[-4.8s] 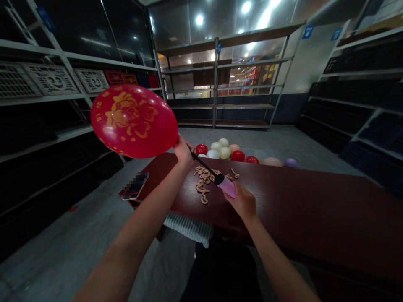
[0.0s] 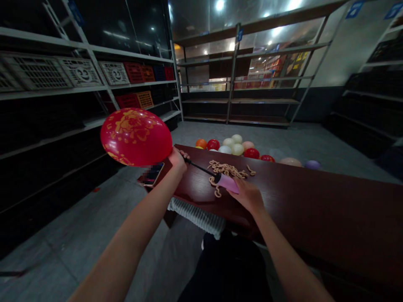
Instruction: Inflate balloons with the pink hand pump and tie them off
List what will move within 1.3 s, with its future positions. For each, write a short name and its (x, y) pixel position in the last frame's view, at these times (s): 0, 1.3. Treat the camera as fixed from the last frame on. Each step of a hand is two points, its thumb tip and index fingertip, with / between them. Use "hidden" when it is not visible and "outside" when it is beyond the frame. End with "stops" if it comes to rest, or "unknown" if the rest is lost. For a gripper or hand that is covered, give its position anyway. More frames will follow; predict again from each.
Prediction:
red balloon with gold print: (137, 138) (154, 139)
left hand: (174, 144)/(178, 151) (190, 144)/(194, 152)

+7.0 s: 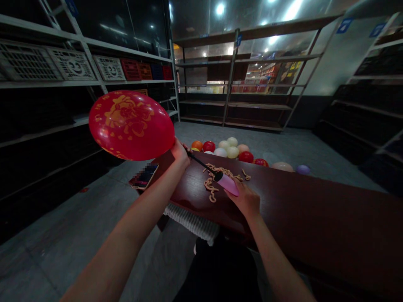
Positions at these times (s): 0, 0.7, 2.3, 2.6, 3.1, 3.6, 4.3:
red balloon with gold print: (132, 126) (148, 138) (264, 137) (253, 139) (262, 140) (252, 142) (258, 139)
pink hand pump: (226, 182) (240, 189) (254, 198) stops
left hand: (174, 133)/(181, 144) (185, 141)/(190, 151) (237, 162)/(240, 164) (245, 169)/(242, 172) (247, 161)/(246, 165) (244, 163)/(242, 167) (238, 174)/(240, 175)
right hand: (227, 188)/(232, 177) (242, 197)/(245, 186) (240, 168)/(232, 155) (248, 169)/(240, 162) (248, 163)/(245, 159) (246, 164)/(245, 165) (252, 160)/(249, 159)

